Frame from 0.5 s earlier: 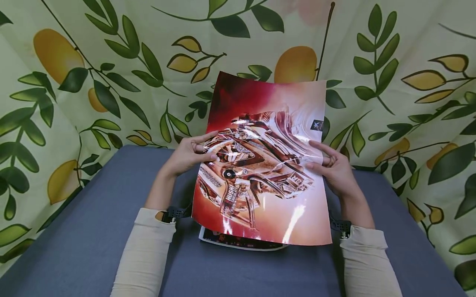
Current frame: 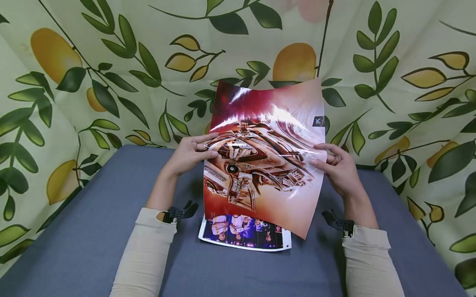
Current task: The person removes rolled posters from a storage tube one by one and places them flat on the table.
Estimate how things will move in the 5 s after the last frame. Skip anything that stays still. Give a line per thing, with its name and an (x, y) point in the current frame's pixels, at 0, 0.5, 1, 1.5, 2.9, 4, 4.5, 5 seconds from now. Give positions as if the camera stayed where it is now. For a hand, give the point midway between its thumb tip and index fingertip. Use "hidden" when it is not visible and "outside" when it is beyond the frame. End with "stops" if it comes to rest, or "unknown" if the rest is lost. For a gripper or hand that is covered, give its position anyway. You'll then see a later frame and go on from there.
red and orange glossy poster: (266, 155) (260, 155) (256, 157) (254, 157) (255, 153) stops
left hand: (220, 143) (214, 143) (211, 141) (206, 154) (212, 167) (214, 163) stops
right hand: (316, 154) (314, 153) (309, 167) (303, 174) (306, 172) (303, 175) (307, 174) (303, 178)

